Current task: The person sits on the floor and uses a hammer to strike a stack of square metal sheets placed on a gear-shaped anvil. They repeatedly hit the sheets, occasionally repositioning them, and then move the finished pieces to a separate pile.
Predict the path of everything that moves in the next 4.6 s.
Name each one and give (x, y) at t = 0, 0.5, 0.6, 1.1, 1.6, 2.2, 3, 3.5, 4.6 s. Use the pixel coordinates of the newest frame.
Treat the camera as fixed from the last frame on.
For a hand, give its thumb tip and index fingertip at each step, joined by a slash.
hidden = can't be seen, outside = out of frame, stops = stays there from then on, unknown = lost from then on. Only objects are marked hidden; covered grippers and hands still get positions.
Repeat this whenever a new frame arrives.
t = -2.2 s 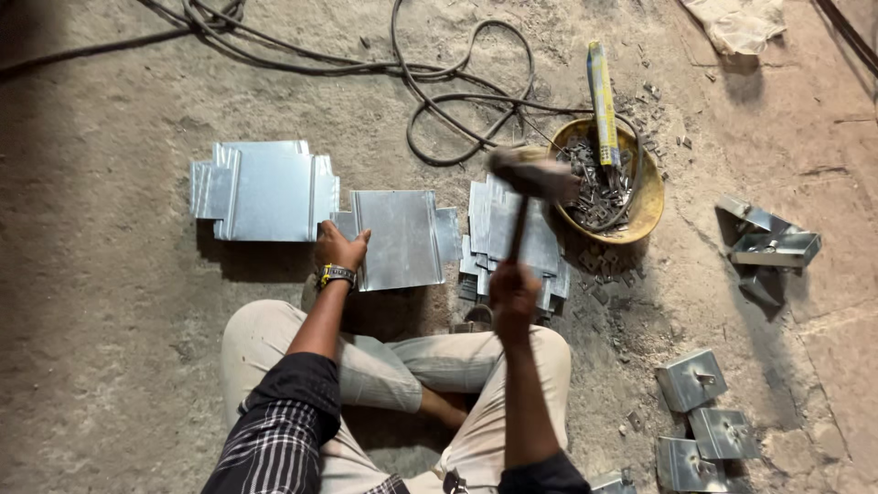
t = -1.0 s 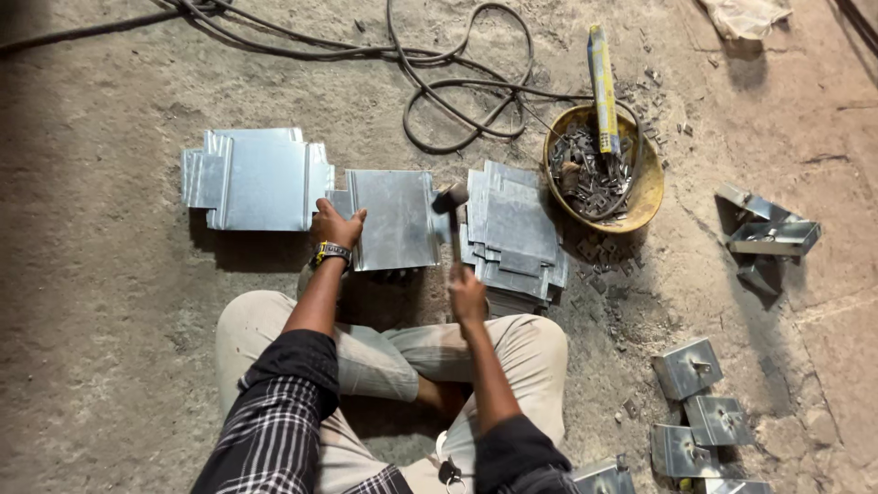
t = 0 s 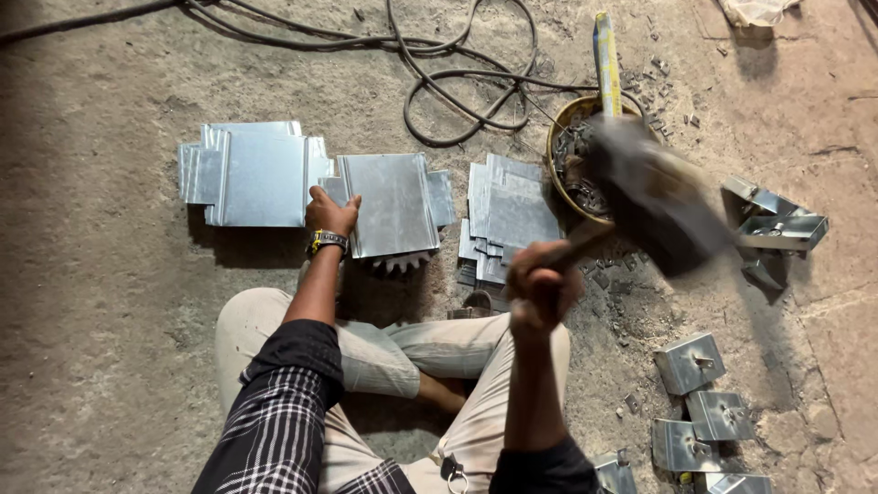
hammer with wooden handle: (624, 224) (487, 185) (550, 172) (442, 224) (562, 238) (714, 280) (497, 224) (687, 288) (497, 199)
right hand: (547, 286)/(526, 275) (480, 247)/(470, 258) (516, 242)/(507, 249) (449, 266)/(449, 280) (507, 272)/(495, 272) (575, 287)/(554, 269) (487, 255)/(470, 264) (568, 297)/(549, 278) (498, 263)/(482, 283)

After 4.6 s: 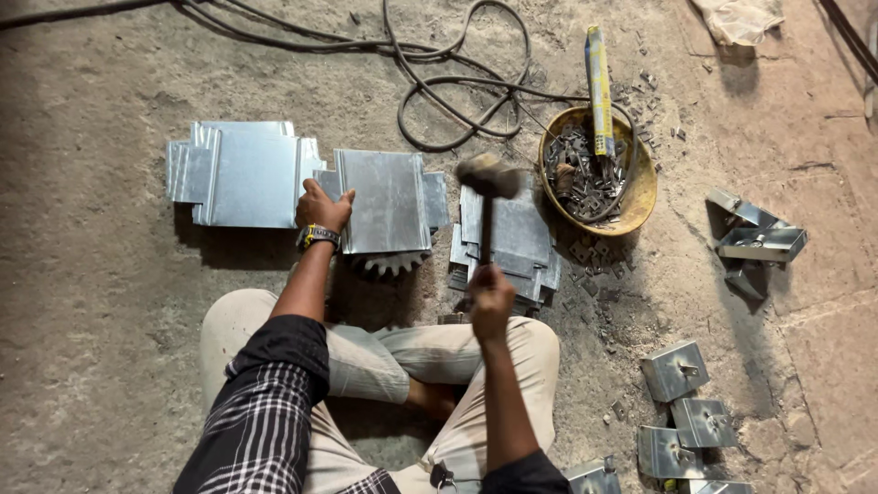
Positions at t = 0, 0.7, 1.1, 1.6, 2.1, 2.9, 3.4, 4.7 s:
hammer with wooden handle: (488, 203) (561, 213) (433, 248) (540, 256) (542, 219) (568, 244) (558, 210) (513, 218)
left hand: (351, 196)/(315, 193) (351, 195)/(315, 192) (349, 194)/(313, 190) (347, 190)/(312, 187) (347, 190)/(311, 185) (343, 184)/(307, 181) stops
right hand: (489, 267)/(472, 286) (518, 283)/(507, 290) (443, 274)/(439, 293) (488, 278)/(486, 280) (513, 283)/(497, 287) (511, 293)/(494, 287) (521, 273)/(504, 278) (494, 277)/(479, 298)

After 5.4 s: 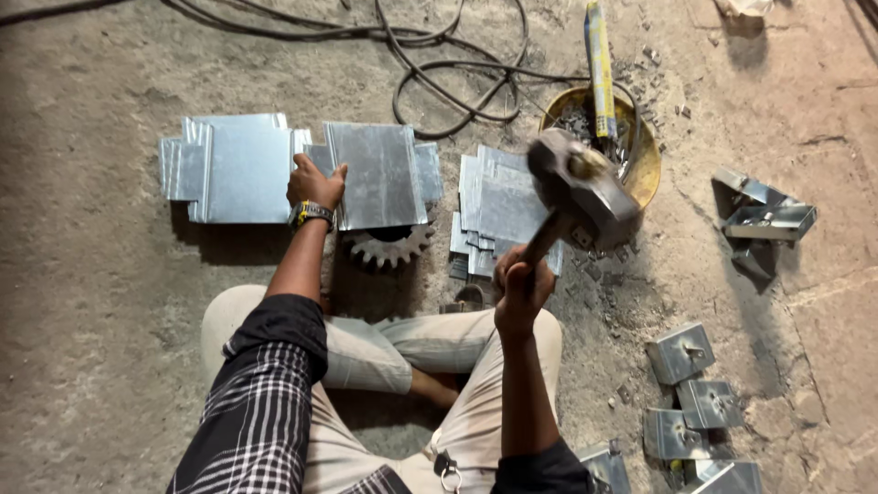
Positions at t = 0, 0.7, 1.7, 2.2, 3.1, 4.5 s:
hammer with wooden handle: (565, 214) (503, 245) (443, 234) (455, 214) (441, 212) (434, 220)
square metal sheet with side tabs: (375, 176) (373, 178) (367, 191) (356, 219) (355, 215) (357, 204)
left hand: (346, 169)/(309, 166) (343, 172)/(307, 169) (340, 178)/(293, 168) (327, 206)/(282, 194) (328, 200)/(284, 191) (327, 188)/(287, 179)
right hand: (522, 270)/(507, 272) (477, 285)/(463, 289) (449, 278)/(444, 292) (449, 252)/(445, 270) (444, 261)/(443, 266) (447, 261)/(447, 277)

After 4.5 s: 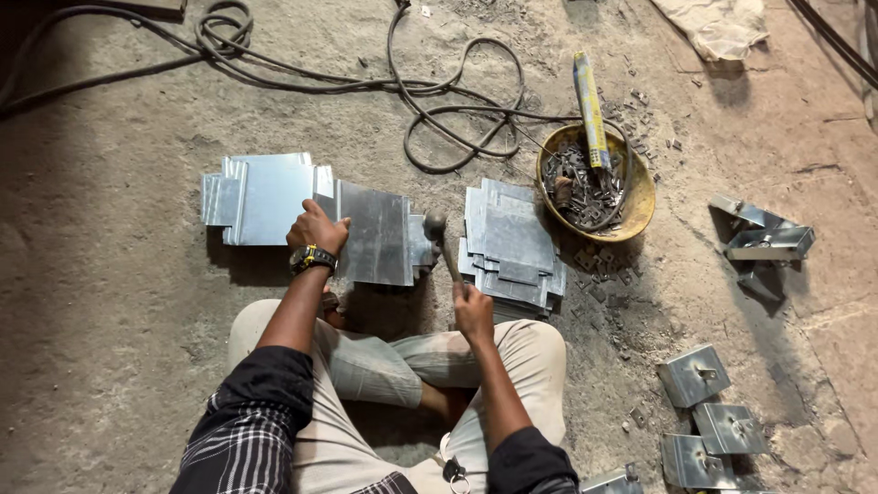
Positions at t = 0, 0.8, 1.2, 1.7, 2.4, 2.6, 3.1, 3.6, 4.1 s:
hammer with wooden handle: (443, 247) (450, 255) (446, 257) (463, 240) (457, 243) (477, 257) (531, 280) (597, 299) (609, 327)
square metal sheet with side tabs: (373, 233) (373, 227) (375, 226) (375, 229) (377, 253) (376, 266) (399, 301) (455, 455) (455, 455)
left hand: (348, 220)/(314, 214) (348, 211)/(312, 205) (344, 212)/(308, 207) (347, 217)/(313, 210) (344, 240)/(313, 238) (332, 260)/(300, 265) (414, 330)/(375, 321) (470, 408)/(449, 386) (522, 482)/(502, 456)
right hand: (457, 283)/(458, 301) (458, 295)/(460, 303) (457, 303)/(456, 311) (467, 292)/(457, 303) (468, 285)/(457, 299) (485, 295)/(473, 309) (541, 327)/(512, 336) (564, 366)/(539, 365) (562, 384)/(542, 397)

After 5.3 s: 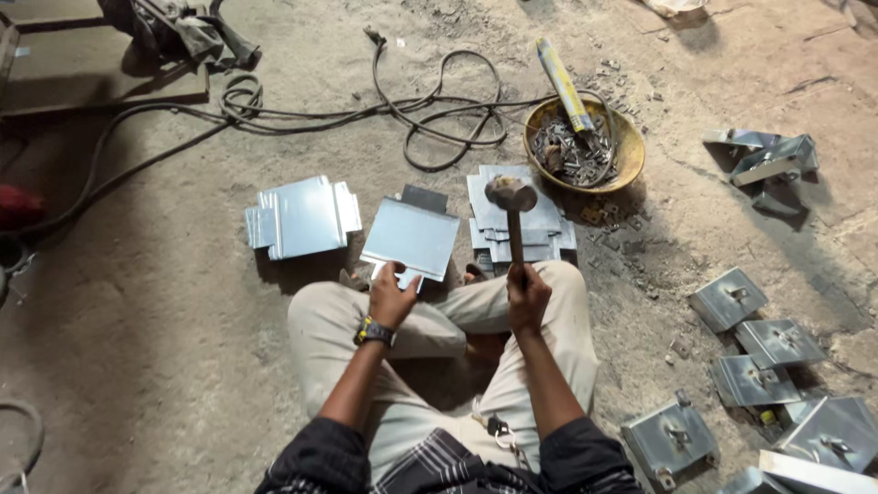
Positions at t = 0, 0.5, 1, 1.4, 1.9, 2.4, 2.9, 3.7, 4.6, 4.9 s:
hammer with wooden handle: (513, 220) (501, 213) (488, 217) (476, 220) (471, 214) (479, 203) (513, 149) (505, 161) (437, 218) (473, 113)
square metal sheet with side tabs: (410, 239) (416, 232) (398, 243) (396, 238) (406, 245) (411, 255) (411, 258) (407, 256) (404, 250) (402, 248)
left hand: (418, 278)/(400, 269) (388, 237)/(372, 239) (441, 282)/(435, 290) (421, 258)/(397, 213) (430, 285)/(426, 229) (387, 260)/(362, 259) (383, 264)/(359, 268) (377, 264)/(352, 262) stops
right hand: (512, 267)/(510, 279) (513, 253)/(511, 270) (497, 256)/(493, 275) (481, 260)/(483, 266) (475, 252)/(473, 263) (481, 247)/(480, 259) (474, 186)/(471, 194) (468, 193)/(465, 206) (450, 243)/(448, 263) (461, 174)/(458, 171)

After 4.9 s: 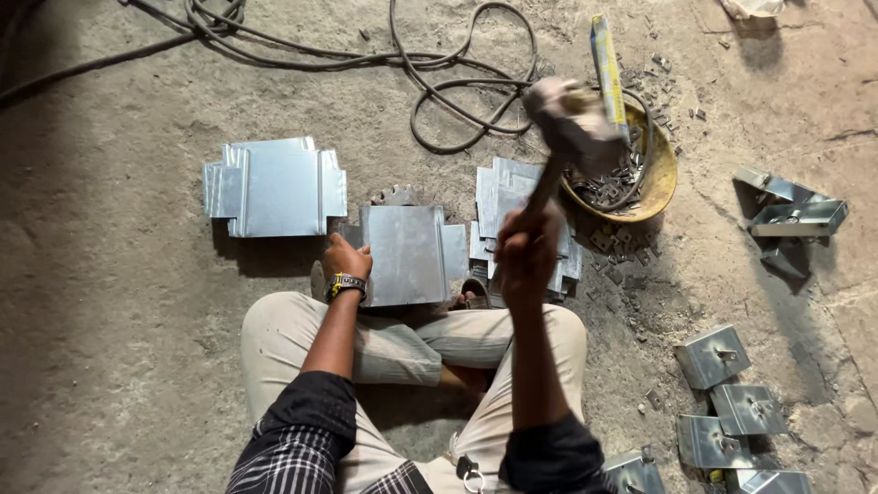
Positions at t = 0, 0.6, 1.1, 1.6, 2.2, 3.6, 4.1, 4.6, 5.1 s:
hammer with wooden handle: (560, 158) (503, 179) (449, 231) (587, 217) (624, 193) (647, 234) (560, 183) (475, 207) (456, 236)
left hand: (366, 250)/(339, 246) (364, 246)/(341, 242) (367, 245)/(343, 242) (367, 246)/(342, 241) (367, 243)/(343, 240) (368, 241)/(343, 237) (366, 237)/(343, 234) stops
right hand: (524, 236)/(516, 224) (489, 229)/(485, 238) (454, 255)/(449, 265) (522, 234)/(513, 228) (543, 242)/(530, 246) (559, 268)/(544, 258) (524, 245)/(513, 254) (474, 249)/(463, 264) (454, 258)/(456, 248)

